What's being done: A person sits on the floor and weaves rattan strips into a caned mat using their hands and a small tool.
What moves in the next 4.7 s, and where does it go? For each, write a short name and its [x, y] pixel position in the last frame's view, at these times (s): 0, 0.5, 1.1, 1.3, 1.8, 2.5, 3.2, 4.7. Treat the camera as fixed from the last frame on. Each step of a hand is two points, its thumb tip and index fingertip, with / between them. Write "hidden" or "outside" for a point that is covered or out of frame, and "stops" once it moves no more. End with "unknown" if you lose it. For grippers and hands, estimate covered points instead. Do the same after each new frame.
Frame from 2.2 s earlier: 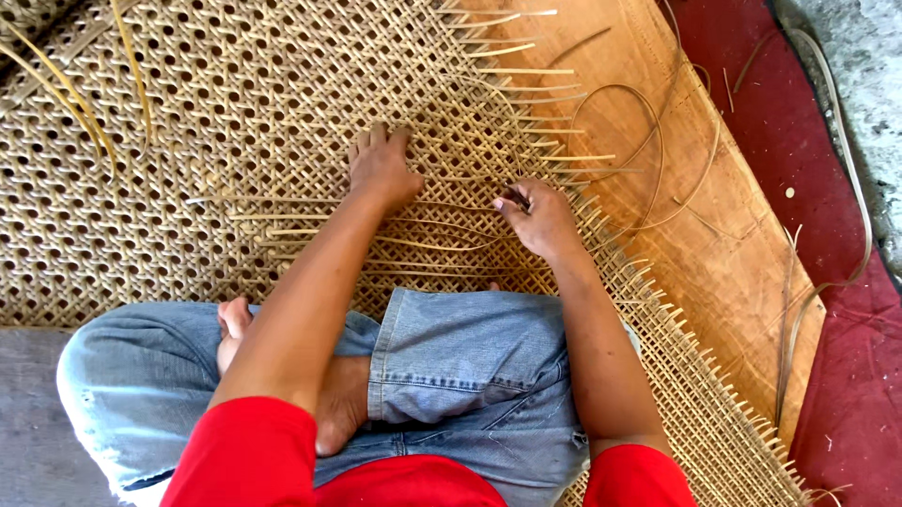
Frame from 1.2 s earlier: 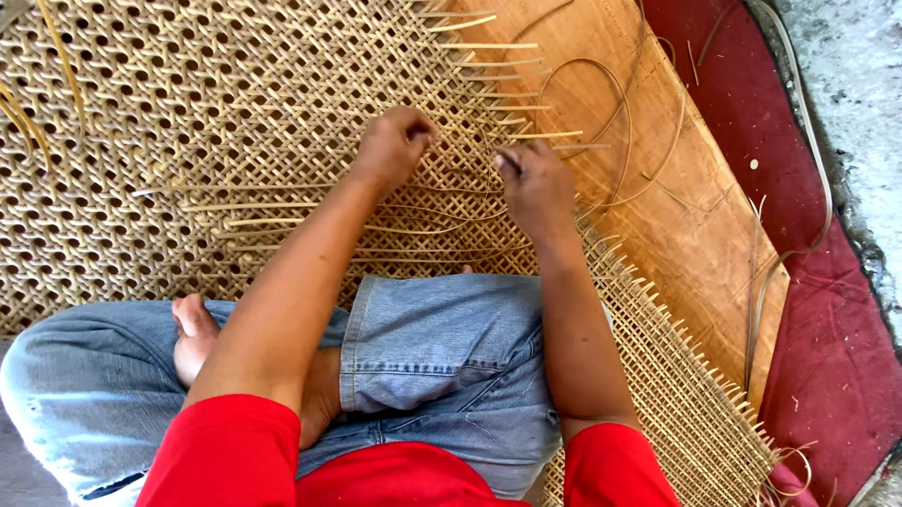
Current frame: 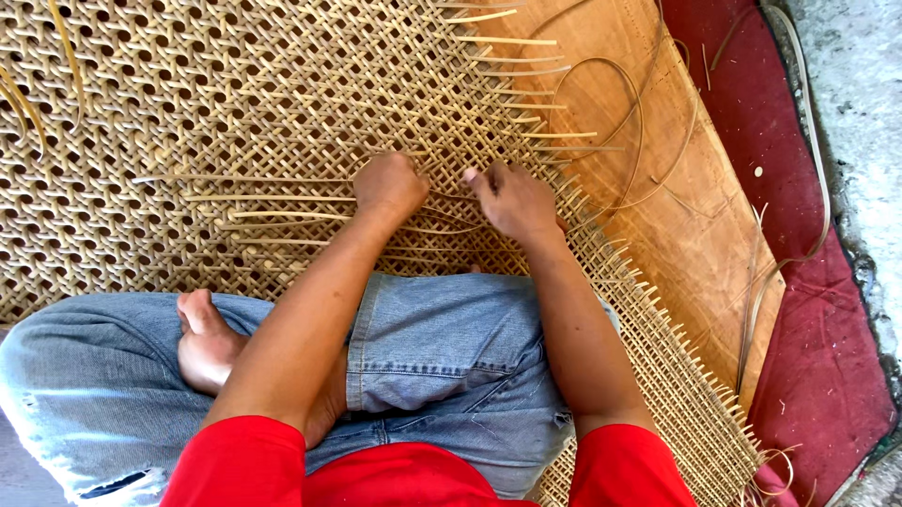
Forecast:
red-handled weaving tool: [533, 206] [527, 186] [507, 170] [474, 172] [652, 189] [655, 154] [478, 155] hidden
thin tan rattan strip: [430, 158] [433, 157] [442, 154] [444, 155] [533, 173] [554, 149] [447, 165] [516, 168]
left hand: [424, 185]/[414, 191] [429, 184]/[417, 187] [427, 173]/[426, 180] [421, 173]/[423, 176] [425, 168]/[424, 154] [501, 173]/[493, 161] [431, 187]/[429, 186] [457, 154]/[460, 155]
right hand: [463, 178]/[484, 189] [473, 167]/[482, 170] [462, 158]/[468, 150] [453, 165]/[462, 155] [629, 192]/[637, 194] [621, 134]/[627, 141] [456, 165]/[466, 167] [568, 183]/[572, 175]

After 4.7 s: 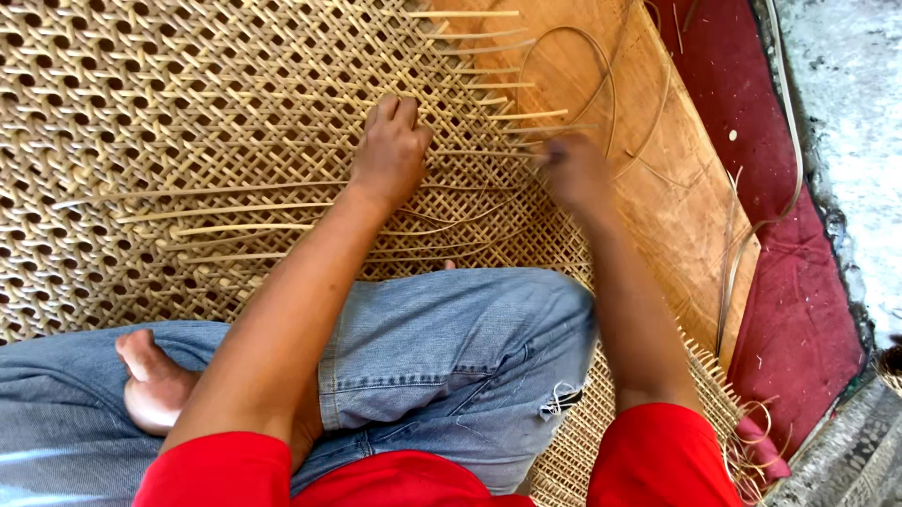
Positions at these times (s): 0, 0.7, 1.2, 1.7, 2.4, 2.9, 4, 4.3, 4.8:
red-handled weaving tool: hidden [468, 135] [472, 135] [535, 136] [489, 155] [635, 166] [496, 144] [496, 141] [563, 148]
thin tan rattan strip: [483, 154] [435, 154] [433, 176] [440, 178] [463, 160] [535, 148] [465, 165] [466, 164] [480, 187]
left hand: [417, 144]/[421, 145] [422, 166]/[416, 173] [424, 187]/[414, 198] [423, 185]/[416, 191] [439, 165]/[438, 155] [457, 160]/[460, 139] [450, 171]/[443, 180] [456, 175]/[452, 181] [458, 177]/[448, 178]
right hand: [539, 164]/[543, 155] [452, 144]/[454, 141] [444, 158]/[465, 155] [468, 147]/[478, 145] [480, 163]/[486, 162] [615, 154]/[619, 163] [473, 156]/[480, 163] [475, 159]/[496, 165] [494, 154]/[504, 155]

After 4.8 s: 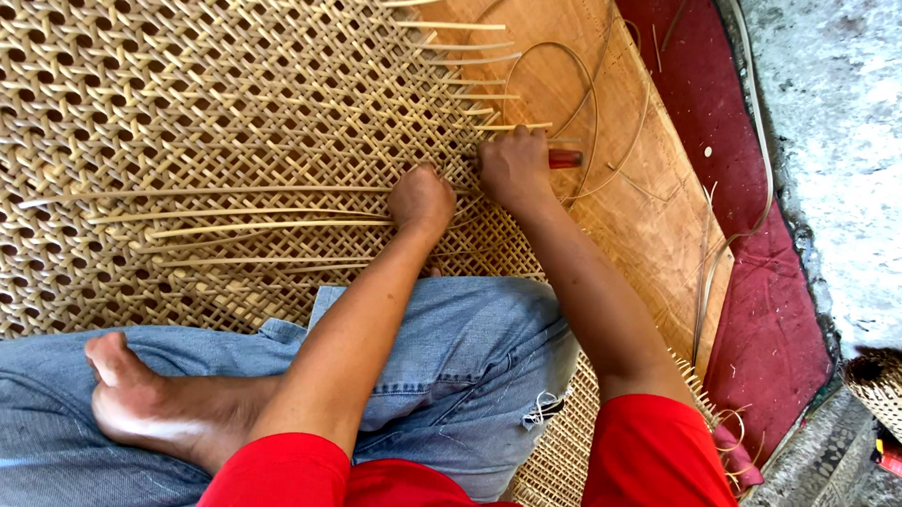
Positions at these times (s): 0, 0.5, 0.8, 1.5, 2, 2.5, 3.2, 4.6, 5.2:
red-handled weaving tool: [547, 158] [528, 177] [514, 162] [510, 148] [505, 148] [568, 157] [515, 160] [518, 151] [585, 172]
thin tan rattan strip: [465, 194] [474, 166] [486, 160] [483, 162] [473, 172] [482, 182] [488, 167] [490, 164] [501, 175]
left hand: [443, 183]/[433, 185] [454, 175]/[450, 175] [462, 167]/[458, 160] [476, 174]/[470, 177] [470, 189]/[462, 188] [461, 190]/[462, 192] [466, 177]/[468, 181] [484, 181]/[480, 183] [476, 178]/[479, 182]
right hand: [479, 162]/[489, 163] [473, 169]/[479, 146] [498, 170]/[504, 166] [490, 160]/[492, 157] [477, 166]/[499, 168] [497, 160]/[504, 155] [498, 165]/[504, 153] [492, 167]/[506, 165] [514, 165]/[527, 169]

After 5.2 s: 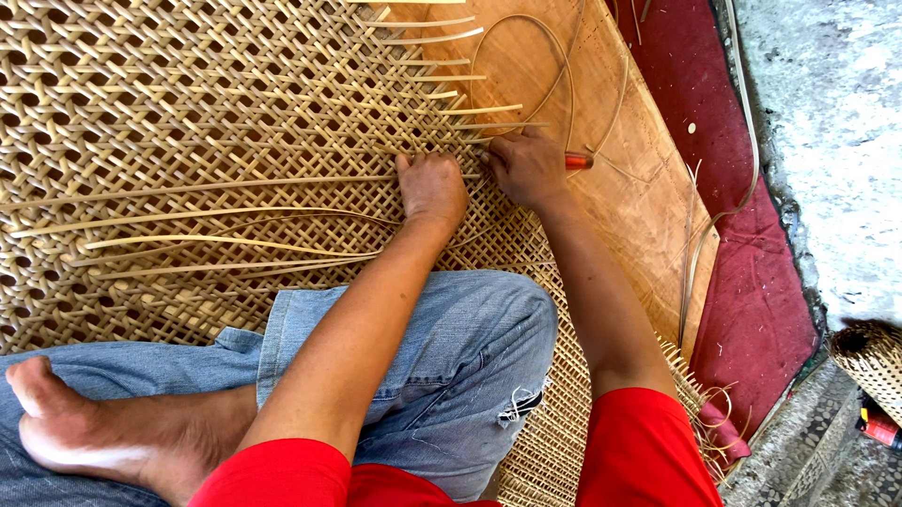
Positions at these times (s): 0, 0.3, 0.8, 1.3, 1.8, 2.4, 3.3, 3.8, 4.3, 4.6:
red-handled weaving tool: [561, 161] [554, 168] [560, 167] [509, 155] [508, 149] [516, 148] [506, 156] [519, 199] [526, 198] [477, 196]
thin tan rattan strip: [474, 166] [474, 164] [479, 159] [485, 155] [482, 151] [485, 162] [484, 145] [488, 141] hidden hidden
left hand: [447, 171]/[451, 175] [448, 171]/[449, 173] [450, 164]/[452, 164] [457, 164]/[461, 171] [458, 169]/[460, 175] [458, 172]/[460, 155] [471, 148]/[470, 152] [449, 206]/[445, 178] [395, 211]/[375, 158] [271, 260]/[244, 190]
right hand: [486, 155]/[500, 159] [485, 157]/[502, 164] [493, 156]/[505, 161] [489, 154]/[495, 131] [485, 150]/[492, 130] [501, 145]/[511, 145] [496, 157]/[501, 155] [529, 138]/[536, 145] [541, 139]/[546, 156] [505, 135]/[518, 125]

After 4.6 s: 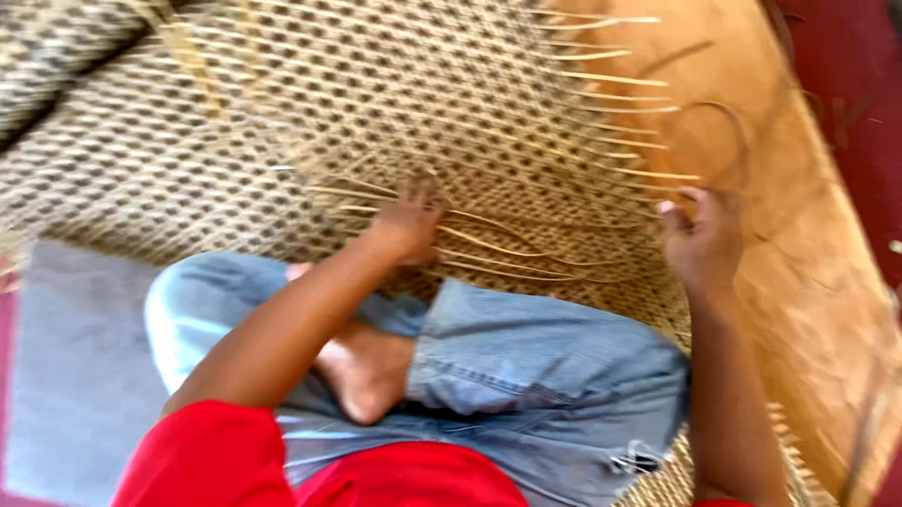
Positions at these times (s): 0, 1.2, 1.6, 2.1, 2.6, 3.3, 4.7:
red-handled weaving tool: [626, 252] [316, 146] [366, 156] [431, 199] [410, 183] [355, 241] hidden
yellowish rattan strip: [251, 42] [251, 42] [291, 139] [338, 162] [372, 164] [268, 178] [253, 120]
left hand: [446, 253]/[443, 197] [215, 214]/[216, 199] [182, 283]/[156, 259] [208, 324]/[202, 284] [207, 320]/[198, 287] [126, 219]/[99, 154] [230, 146]/[236, 155]
right hand: [674, 199]/[688, 193] [254, 132]/[240, 110] [322, 162]/[298, 148] [391, 190]/[373, 172] [396, 179]/[403, 181] [331, 222]/[329, 223] [225, 124]/[284, 156]

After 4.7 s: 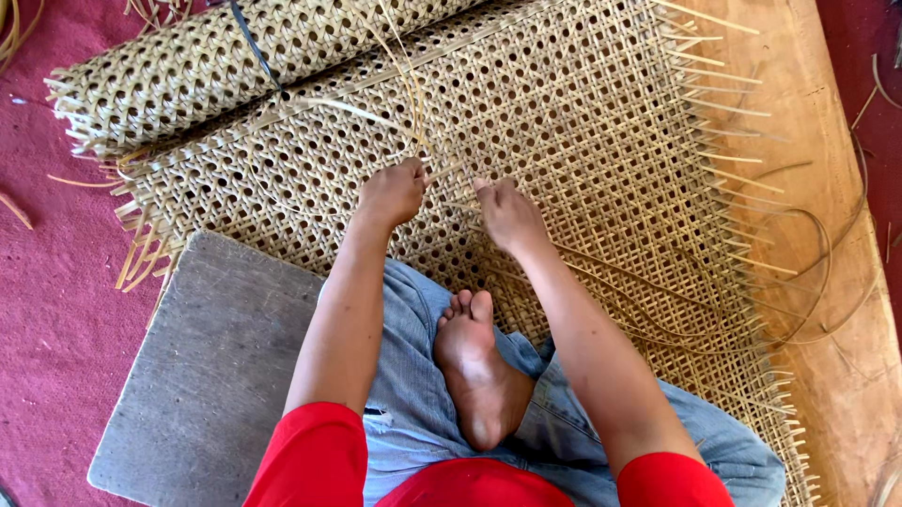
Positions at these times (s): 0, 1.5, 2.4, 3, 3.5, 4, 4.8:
red-handled weaving tool: hidden hidden [530, 188] [531, 185] [534, 191] [552, 212] [531, 187]
yellowish rattan strip: [458, 166] [447, 161] [447, 166] [449, 174] [455, 175] [464, 173] [483, 168]
left hand: [426, 182]/[422, 190] [424, 180]/[427, 159] [453, 178]/[447, 181] [437, 184]/[434, 187] [448, 185]/[438, 190] [384, 180]/[383, 181] [475, 185]/[466, 180]
right hand: [475, 177]/[488, 204] [461, 183]/[471, 181] [473, 184]/[481, 177] [469, 181]/[479, 176] [472, 182]/[483, 180] [494, 184]/[507, 192] [497, 180]/[511, 189]

